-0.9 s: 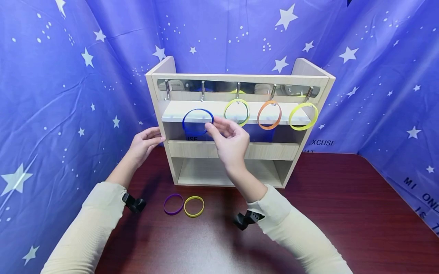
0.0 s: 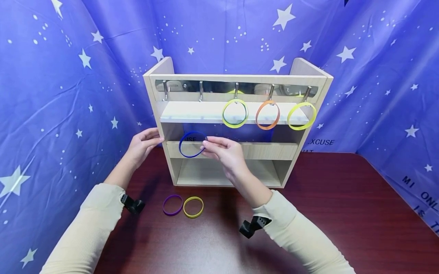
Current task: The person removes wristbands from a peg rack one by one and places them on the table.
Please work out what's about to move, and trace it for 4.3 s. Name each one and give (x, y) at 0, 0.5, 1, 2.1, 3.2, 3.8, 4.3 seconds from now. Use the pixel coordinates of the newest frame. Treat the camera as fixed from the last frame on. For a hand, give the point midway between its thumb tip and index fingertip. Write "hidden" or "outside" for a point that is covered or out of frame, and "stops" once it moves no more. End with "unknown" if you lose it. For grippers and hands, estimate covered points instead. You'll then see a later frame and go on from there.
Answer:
blue wristband: (193, 145) (194, 150) (197, 156) (200, 178) (211, 189) (214, 199) (214, 205)
right hand: (208, 142) (208, 147) (210, 153) (212, 174) (222, 186) (225, 197) (225, 201)

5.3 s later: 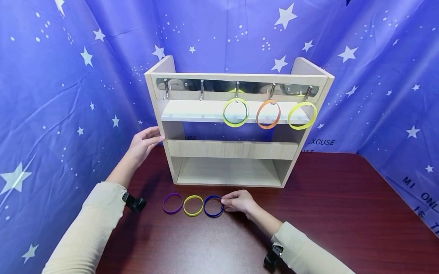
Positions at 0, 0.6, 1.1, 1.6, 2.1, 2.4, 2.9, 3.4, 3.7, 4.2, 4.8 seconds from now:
right hand: (225, 202) (226, 202) (227, 200) (226, 200) (229, 190) (232, 180) (239, 164) (242, 151) (244, 142) (249, 126) (251, 121)

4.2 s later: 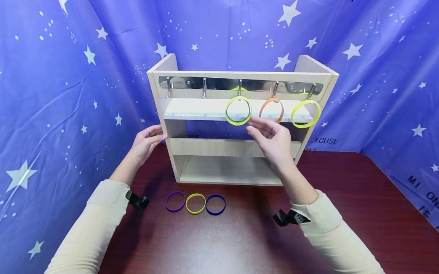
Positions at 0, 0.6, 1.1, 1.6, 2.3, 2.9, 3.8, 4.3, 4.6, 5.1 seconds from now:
yellow wristband: (239, 111) (238, 111) (237, 111) (237, 110) (237, 117) (230, 142) (223, 161) (224, 165) (225, 167) (228, 171)
right hand: (252, 124) (254, 119) (248, 117) (251, 111) (254, 118) (244, 137) (236, 154) (236, 159) (237, 160) (239, 166)

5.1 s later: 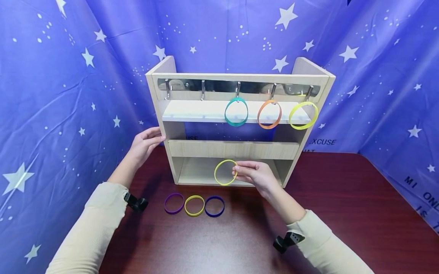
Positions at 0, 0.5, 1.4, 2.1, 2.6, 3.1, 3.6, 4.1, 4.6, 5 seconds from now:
yellow wristband: (226, 173) (229, 177) (232, 184) (233, 191) (234, 197) (235, 200) (235, 206) stops
right hand: (238, 167) (240, 172) (244, 179) (245, 186) (245, 193) (246, 197) (245, 201) stops

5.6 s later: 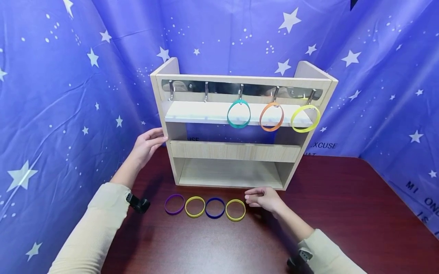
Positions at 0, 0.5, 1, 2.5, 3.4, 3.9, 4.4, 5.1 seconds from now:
right hand: (249, 197) (249, 185) (251, 176) (256, 135) (252, 123) (249, 121) (252, 116) (259, 119)

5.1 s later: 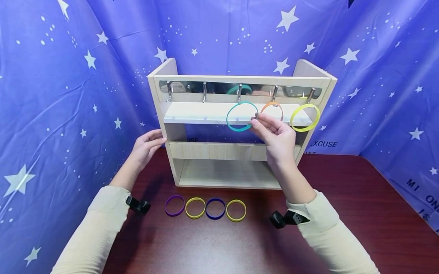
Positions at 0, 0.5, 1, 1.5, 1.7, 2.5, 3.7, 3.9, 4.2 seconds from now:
teal wristband: (242, 116) (244, 125) (245, 137) (247, 145) (248, 147) (253, 155) (259, 168) (260, 171) (260, 176)
right hand: (258, 119) (260, 128) (260, 140) (262, 147) (263, 150) (266, 158) (273, 171) (273, 174) (274, 178)

